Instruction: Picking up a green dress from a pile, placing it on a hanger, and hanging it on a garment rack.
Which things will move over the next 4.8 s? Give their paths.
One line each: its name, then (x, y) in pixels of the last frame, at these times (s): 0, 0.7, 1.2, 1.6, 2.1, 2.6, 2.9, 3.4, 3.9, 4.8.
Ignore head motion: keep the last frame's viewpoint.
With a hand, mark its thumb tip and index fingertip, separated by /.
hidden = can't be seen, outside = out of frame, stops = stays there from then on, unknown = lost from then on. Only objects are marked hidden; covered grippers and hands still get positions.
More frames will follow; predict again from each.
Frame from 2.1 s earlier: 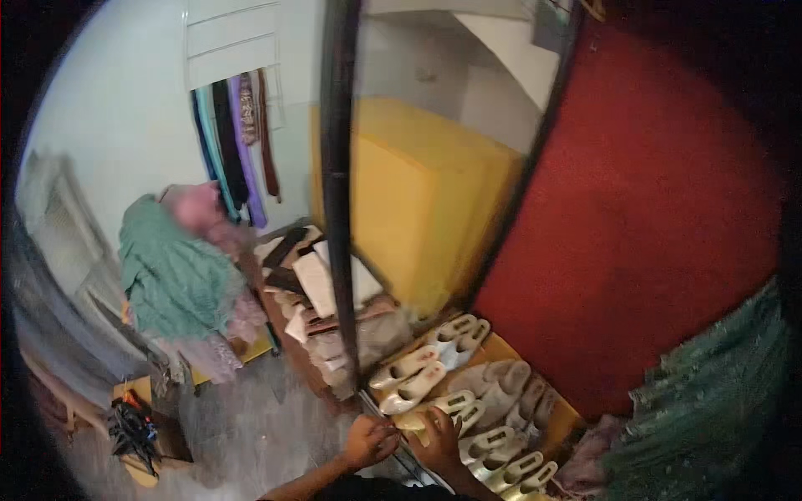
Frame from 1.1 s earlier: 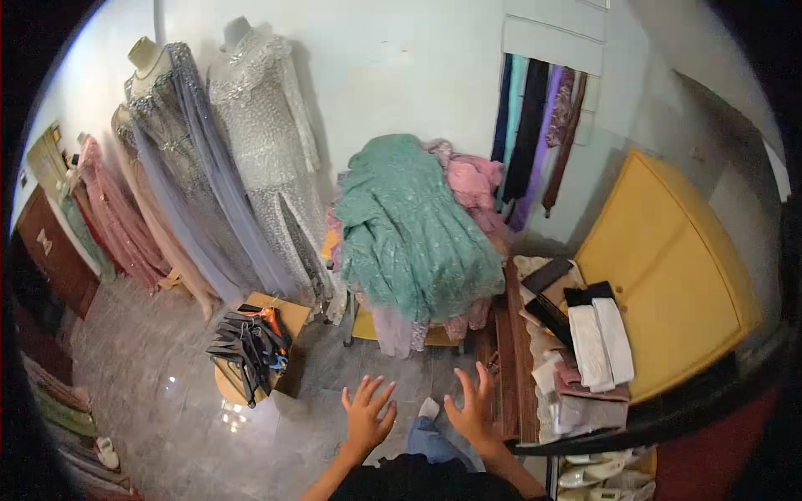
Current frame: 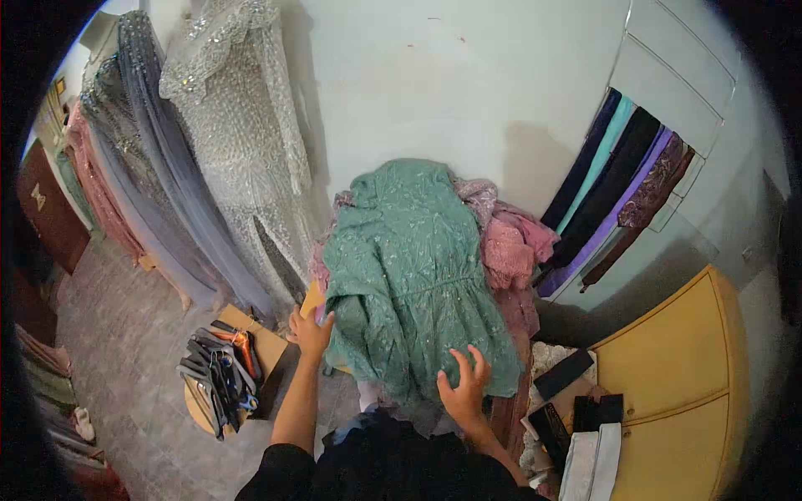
left hand: (332, 316)/(314, 307) (383, 295)/(381, 283) (412, 278)/(397, 271) (386, 306)/(375, 310) (388, 331)/(379, 325) (413, 320)/(410, 315) (416, 321)/(412, 319) (424, 312)/(423, 302) (411, 324)/(416, 316) (412, 334)/(405, 325)
right hand: (444, 372)/(456, 352) (458, 294)/(459, 288) (515, 319)/(522, 305) (483, 305)/(499, 290) (518, 324)/(524, 315) (423, 300)/(430, 295) (429, 303)/(432, 302) (439, 303)/(442, 302) (449, 306)/(450, 306) (423, 321)/(428, 318)

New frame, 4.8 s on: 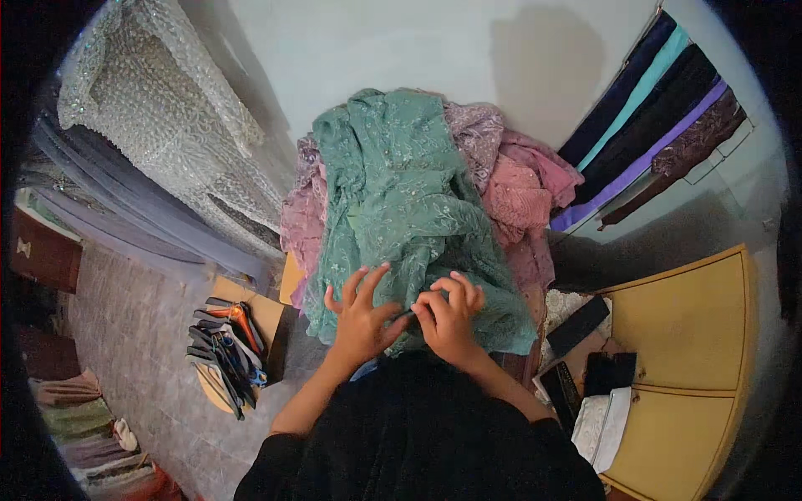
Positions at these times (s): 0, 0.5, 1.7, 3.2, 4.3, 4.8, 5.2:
green embroidered dress with pleated sash: (420, 257) (411, 265) (403, 264) (450, 253) (458, 257) (461, 266) (454, 264)
left hand: (404, 322)/(394, 312) (391, 338)/(385, 332) (369, 326)/(374, 319) (393, 270)/(398, 260) (410, 278)/(411, 270) (396, 298)/(397, 289) (378, 270)/(373, 258)
right hand: (415, 308)/(421, 304) (434, 282)/(441, 280) (407, 300)/(414, 296) (418, 279)/(430, 273) (424, 291)/(437, 282) (453, 298)/(458, 297) (465, 294)/(470, 295)

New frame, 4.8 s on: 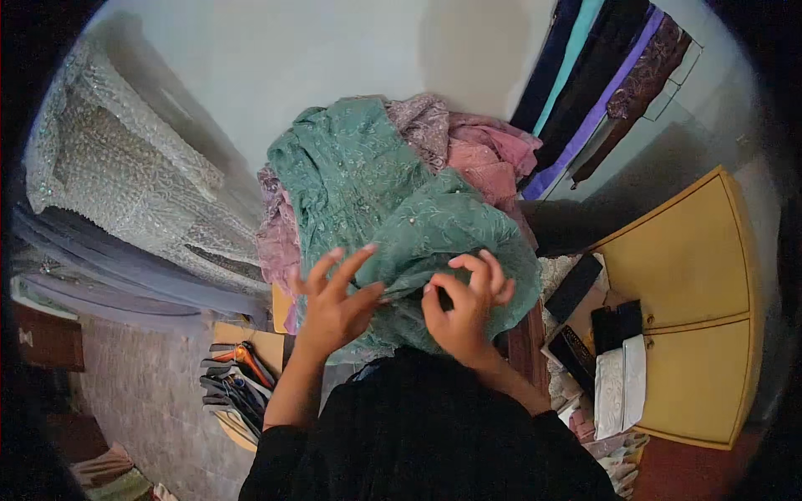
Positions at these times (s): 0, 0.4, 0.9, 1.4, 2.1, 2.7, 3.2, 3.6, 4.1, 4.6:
green embroidered dress with pleated sash: (432, 257) (427, 256) (430, 250) (463, 265) (476, 269) (444, 247) (408, 263) (405, 258) (400, 263) (390, 269)
left hand: (378, 302)/(376, 294) (355, 280)/(347, 269) (424, 278)/(421, 262) (421, 270)/(452, 231) (446, 232)/(454, 216) (362, 190)/(354, 180) (319, 201)/(302, 188) (329, 239)/(319, 219) (309, 223)/(296, 213) (301, 268)/(295, 245)
right hand: (433, 290)/(437, 288) (444, 283)/(450, 283) (446, 290)/(457, 282) (540, 276)/(547, 269) (491, 335)/(517, 330) (475, 314)/(499, 298) (503, 233)/(515, 225) (498, 247)/(518, 229) (527, 251)/(538, 246) (539, 266)/(544, 263)

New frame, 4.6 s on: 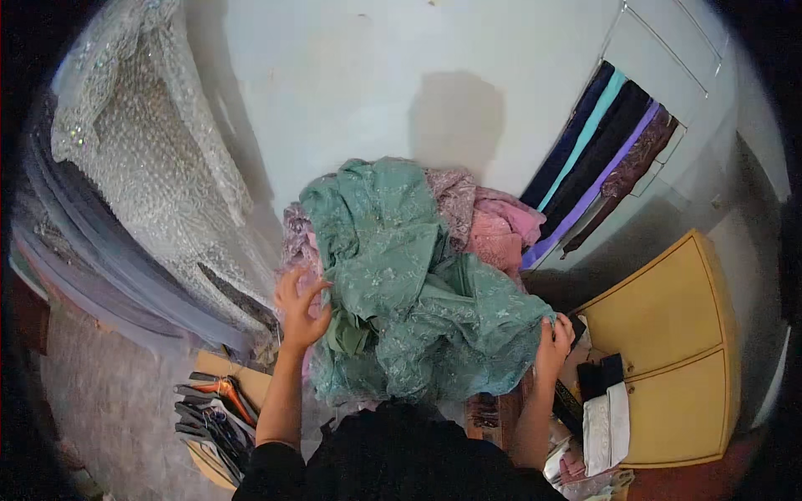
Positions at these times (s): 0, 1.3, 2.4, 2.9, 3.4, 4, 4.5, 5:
green embroidered dress with pleated sash: (420, 319) (435, 372) (430, 449) (427, 471) (416, 331) (426, 293) (424, 291) (423, 300)
left hand: (332, 310)/(330, 287) (288, 433)/(278, 420) outside outside (237, 238)/(231, 233) (352, 234)/(347, 211) (339, 215)/(333, 213) (332, 206)/(326, 198)
right hand: (544, 322)/(547, 319) (589, 384)/(595, 374) (596, 451)/(605, 437) (614, 454)/(625, 429) (610, 249)/(628, 245) (356, 316)/(354, 285) (352, 329)/(348, 299) (381, 360)/(373, 332)

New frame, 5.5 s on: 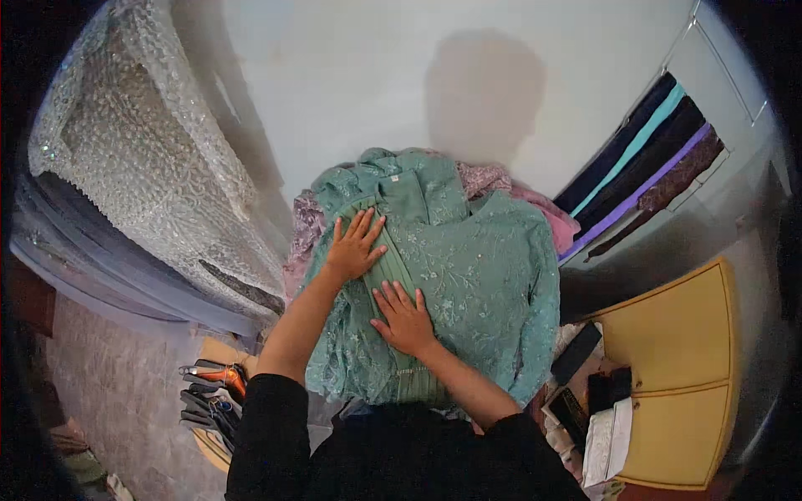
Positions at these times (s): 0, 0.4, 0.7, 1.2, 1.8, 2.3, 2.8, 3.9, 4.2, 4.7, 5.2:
left hand: (384, 248)/(383, 218) (386, 244)/(384, 215) (382, 246)/(381, 215) (431, 336)/(426, 302) (452, 324)/(448, 294) (455, 331)/(456, 302) (504, 390)/(515, 378) outside (272, 489)/(263, 489) (254, 457)/(248, 458) (248, 441)/(243, 445)
right hand: (374, 321)/(379, 291) (395, 369)/(397, 339) (411, 382)/(410, 355) (431, 352)/(447, 323) (454, 343)/(465, 316) (531, 370)/(552, 356) (529, 416)/(545, 404) (349, 482)/(339, 476) (273, 462)/(263, 454) (236, 430)/(229, 420) (242, 428)/(235, 418)

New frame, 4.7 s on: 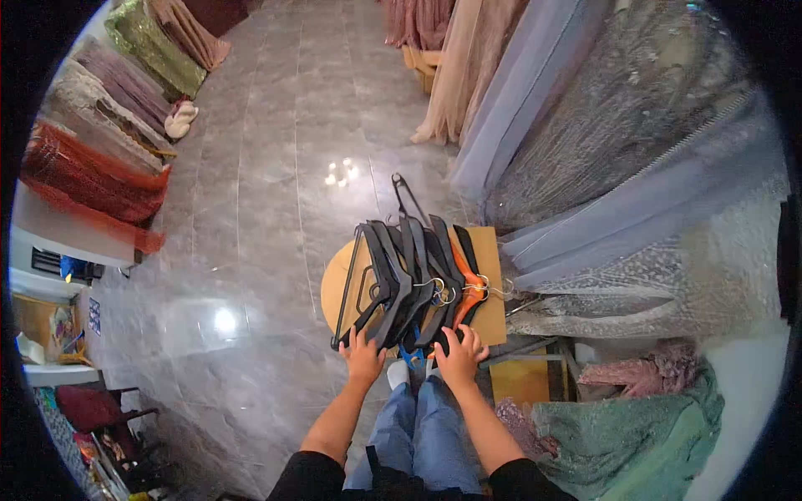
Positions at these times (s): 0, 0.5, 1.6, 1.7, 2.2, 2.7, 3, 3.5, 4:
green embroidered dress with pleated sash: (633, 451) (633, 451) (633, 451) (633, 451) (633, 451) (633, 451) (633, 451) (618, 461) (614, 461)
black hanger with metal hook: (450, 286) (450, 286) (477, 359) (497, 375) (593, 482) outside outside outside (659, 492)
left hand: (384, 353)/(375, 343) (391, 329)/(379, 320) (396, 405)/(403, 394) (414, 412)/(418, 399) (571, 498)/(582, 477) outside (648, 472)/(653, 466) (696, 417)/(692, 408) (688, 420)/(687, 413)
right hand: (437, 345)/(445, 331) (431, 340)/(439, 325) (492, 393)/(509, 376) (511, 419)/(532, 406) outside outside outside outside outside

